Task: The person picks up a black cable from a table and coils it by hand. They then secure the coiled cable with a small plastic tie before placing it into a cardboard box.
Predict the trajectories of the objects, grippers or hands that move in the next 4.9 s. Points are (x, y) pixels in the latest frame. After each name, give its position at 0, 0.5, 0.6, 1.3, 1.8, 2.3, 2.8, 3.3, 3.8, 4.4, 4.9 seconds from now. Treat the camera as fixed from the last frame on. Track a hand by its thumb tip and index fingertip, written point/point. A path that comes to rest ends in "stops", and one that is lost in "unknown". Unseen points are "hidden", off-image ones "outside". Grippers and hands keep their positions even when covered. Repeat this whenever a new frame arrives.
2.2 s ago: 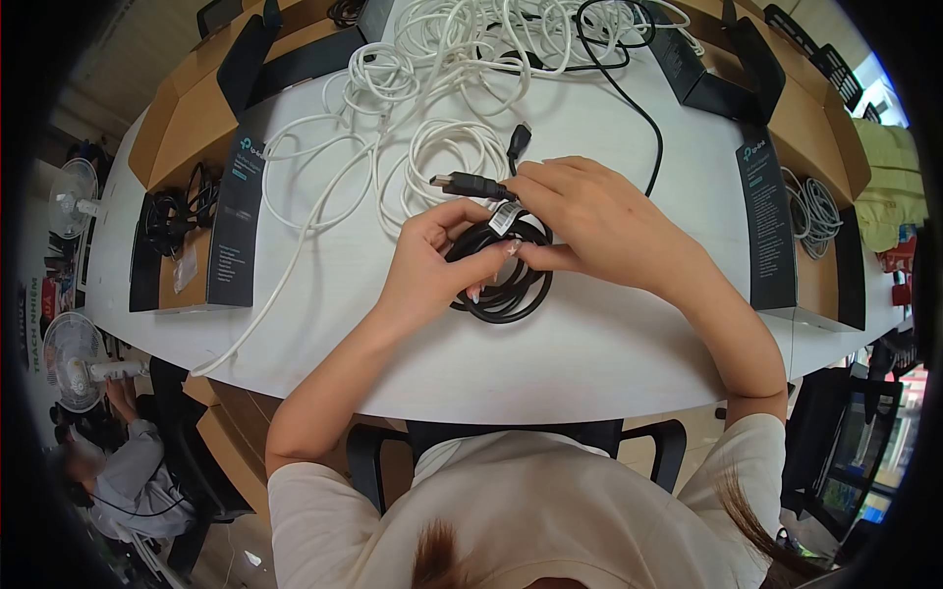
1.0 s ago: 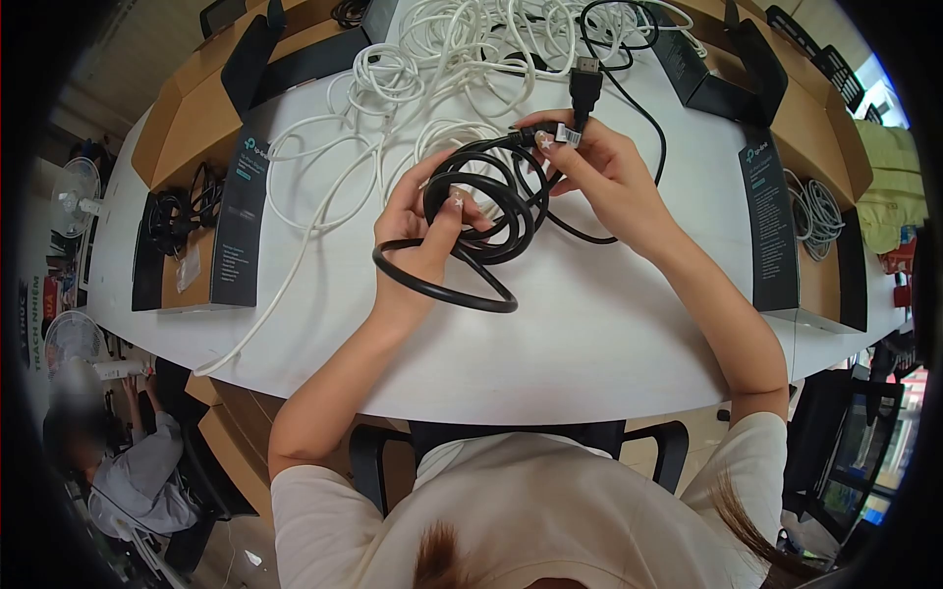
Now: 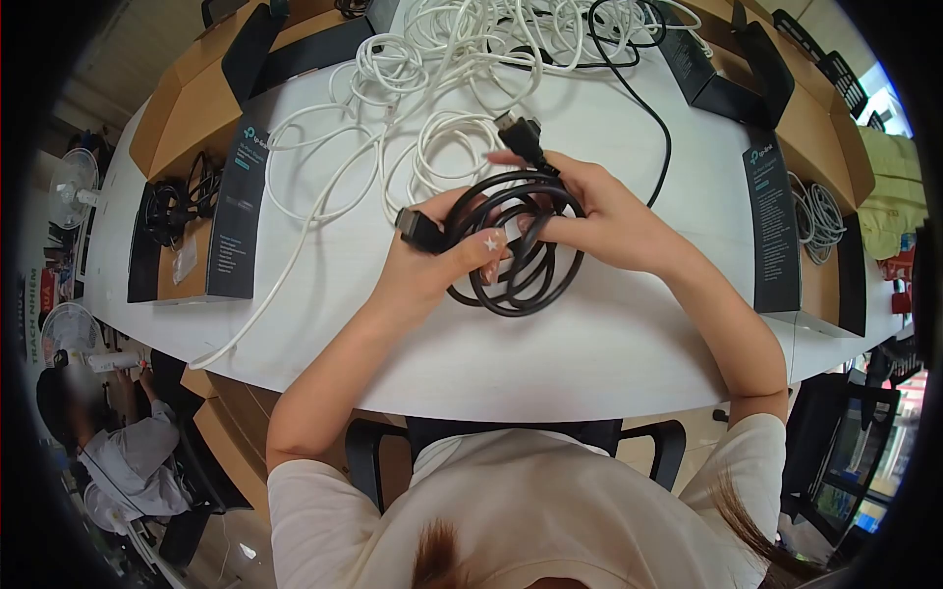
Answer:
black HDMI cable with white tag: (510, 240) (510, 235) (508, 230) (507, 223) (510, 243) (519, 237) (510, 246) (505, 262) (492, 253) (184, 214) (205, 236)
left hand: (502, 233)/(502, 211) (500, 228)/(498, 199) (491, 220)/(489, 195) (484, 196)/(492, 186) (478, 206)/(489, 216) (486, 209)/(506, 210) (493, 212)/(505, 218) (501, 229)/(506, 189) (497, 222)/(513, 186) (176, 242)/(168, 200) (223, 245)/(220, 199)
right hand: (535, 230)/(500, 164) (514, 210)/(509, 198) (516, 200)/(501, 182) (535, 192)/(513, 155) (541, 159)/(509, 172) (591, 102)/(555, 108) (517, 243)/(512, 177) (511, 243)/(489, 156) (503, 228)/(501, 111) (536, 150)/(510, 100) (509, 212)/(478, 146)

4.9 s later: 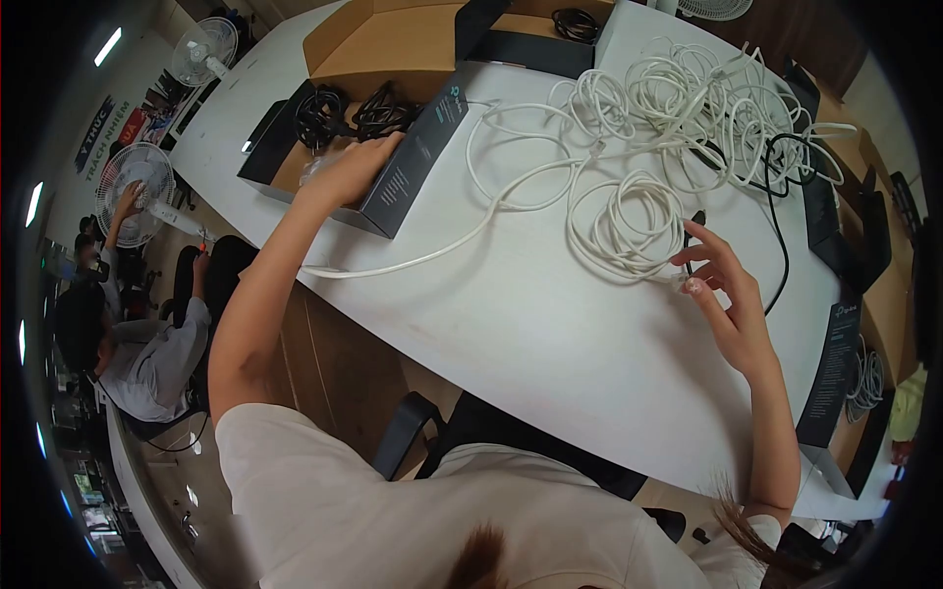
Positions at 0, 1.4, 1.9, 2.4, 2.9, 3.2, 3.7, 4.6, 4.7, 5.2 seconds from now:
black HDMI cable with white tag: (371, 159) (363, 157) (368, 161) (367, 157) (369, 156) (371, 152) (365, 154) (367, 157) (362, 152) (359, 139)
left hand: (386, 177)/(403, 134) (395, 170)/(393, 121) (373, 138)/(387, 103) (365, 130)/(367, 99) (349, 122)/(334, 130) (368, 139)/(352, 148) (365, 152)/(346, 144) (381, 153)/(375, 128) (375, 163)/(372, 115) (366, 102)/(368, 94)
right hand: (692, 285)/(692, 225) (643, 324)/(644, 252) stops

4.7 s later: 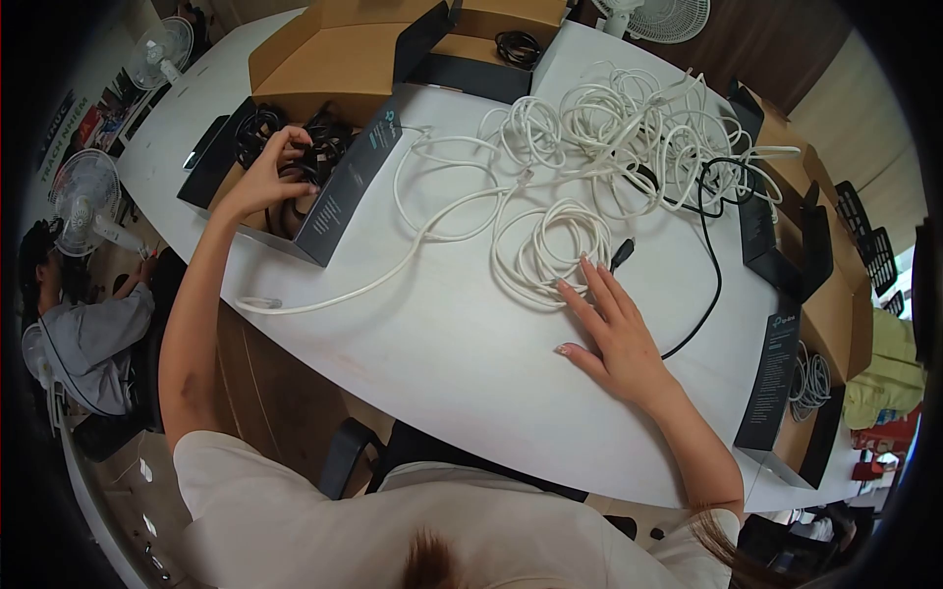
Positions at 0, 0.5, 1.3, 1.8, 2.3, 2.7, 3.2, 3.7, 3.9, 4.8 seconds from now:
black HDMI cable with white tag: (295, 180) (292, 168) outside hidden hidden hidden (561, 124) (600, 222) (584, 258) (627, 288)
left hand: (307, 191)/(307, 141) (301, 129)/(303, 120) unknown
right hand: (566, 348)/(567, 287) (568, 349)/(570, 287) (580, 348)/(587, 291) (685, 348)/(731, 275) (254, 97)/(302, 62) unknown

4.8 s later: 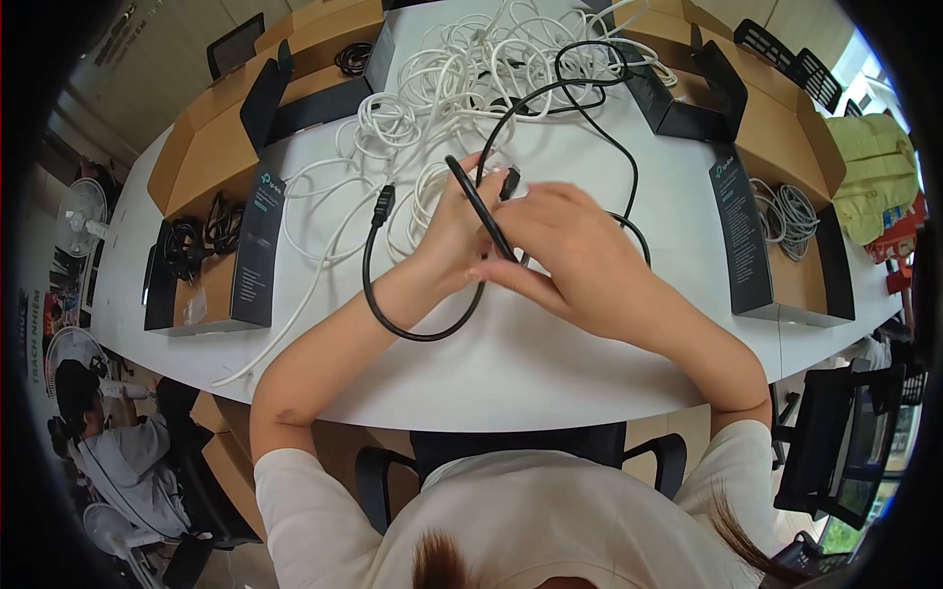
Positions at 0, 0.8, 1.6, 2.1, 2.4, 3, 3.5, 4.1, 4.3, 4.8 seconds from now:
black HDMI cable with white tag: (479, 214) (521, 226) (425, 257) (494, 179) (493, 168) (500, 176) (440, 194) (491, 315) (485, 308) (442, 180)
left hand: (501, 172)/(491, 161) (452, 235)/(492, 236) (277, 192)/(322, 154) (487, 287)/(475, 300) (489, 231)/(492, 244) (469, 200)/(513, 178) (365, 140)/(436, 107) (478, 364)/(505, 366) (492, 358)/(497, 321) (473, 202)/(455, 158)
right hand: (481, 268)/(502, 239) (532, 195)/(522, 217) (513, 250)/(528, 232) (584, 165)/(578, 173) (597, 149)/(589, 177) (614, 166)/(597, 190) (508, 286)/(498, 259) (540, 254)/(553, 238) (542, 213)/(552, 203) (548, 180)/(550, 174)

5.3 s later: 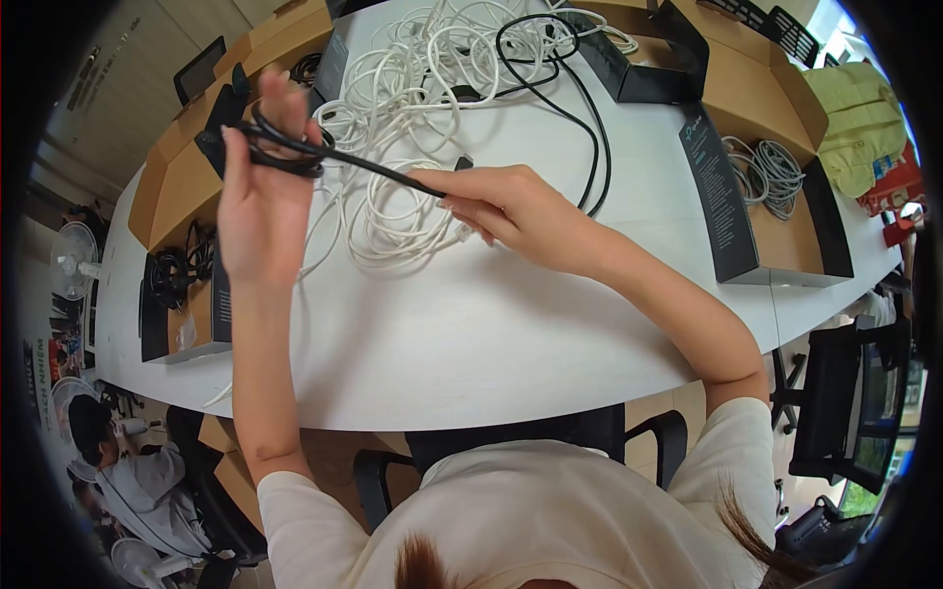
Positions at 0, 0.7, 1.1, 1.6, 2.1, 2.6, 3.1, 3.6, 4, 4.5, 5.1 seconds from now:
black HDMI cable with white tag: (292, 147) (410, 270) (328, 168) (323, 192) (262, 175) (433, 284) (334, 158) (222, 169) (375, 232) (432, 280) (447, 303)
left hand: (239, 112)/(281, 71) (436, 325)/(417, 308) (357, 189)/(362, 199) (327, 180)/(353, 192) (181, 162)/(201, 160) (436, 302)/(449, 333) (299, 130)/(341, 139) (158, 170)/(166, 185) (255, 191)/(300, 269) (365, 225)/(374, 295) (441, 331)/(436, 340)
right hand: (455, 207)/(418, 183) (452, 211)/(462, 212) (477, 155)/(453, 142) (456, 209)/(421, 189) (475, 228)/(438, 215) (504, 125)/(502, 113) (447, 216)/(406, 184) (484, 188)/(458, 172) (473, 172)/(459, 143) (481, 170)/(459, 145) (491, 252)/(464, 250)

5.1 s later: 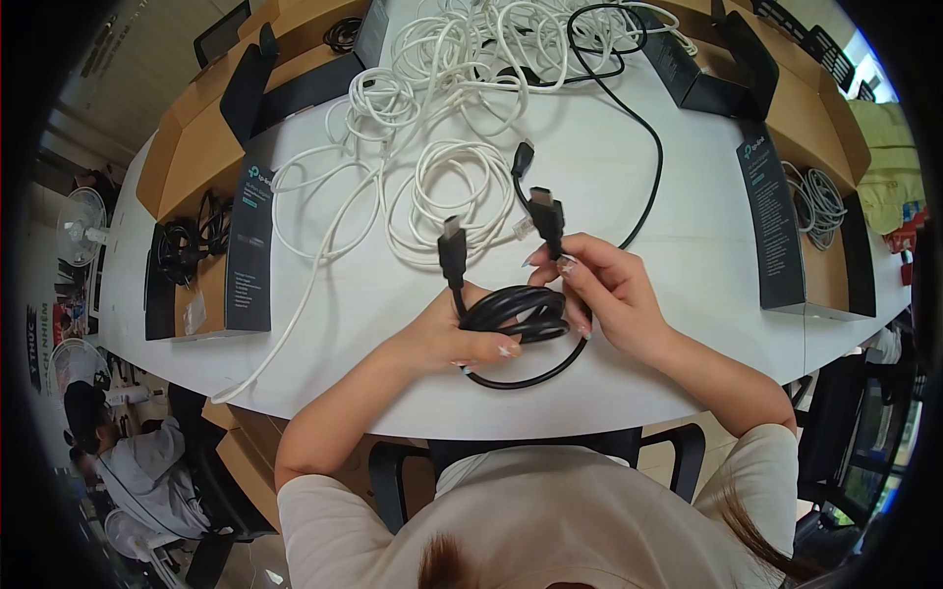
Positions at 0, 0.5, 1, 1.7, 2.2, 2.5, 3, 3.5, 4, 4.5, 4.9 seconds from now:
black HDMI cable with white tag: (516, 317) (502, 281) (496, 255) (488, 262) (492, 274) (502, 290) (497, 267) (501, 264) (512, 281) (486, 248) (501, 259)
left hand: (511, 351)/(496, 354) (486, 276)/(494, 247) (442, 233)/(466, 222) (462, 325)/(465, 239) (479, 315)/(466, 242) (504, 351)/(492, 262) (477, 280)/(475, 239) (465, 249)/(479, 239) (480, 238)/(493, 258) (415, 220)/(451, 224) (441, 267)/(479, 229)
right hand: (570, 263)/(538, 257) (594, 241)/(569, 194) (600, 231)/(581, 206) (577, 259)/(570, 281) (581, 270)/(576, 292) (568, 293)/(566, 308) (560, 268)/(569, 246) (571, 267)/(564, 253) (566, 267)/(552, 255) (571, 261)/(561, 247) (587, 247)/(575, 235)

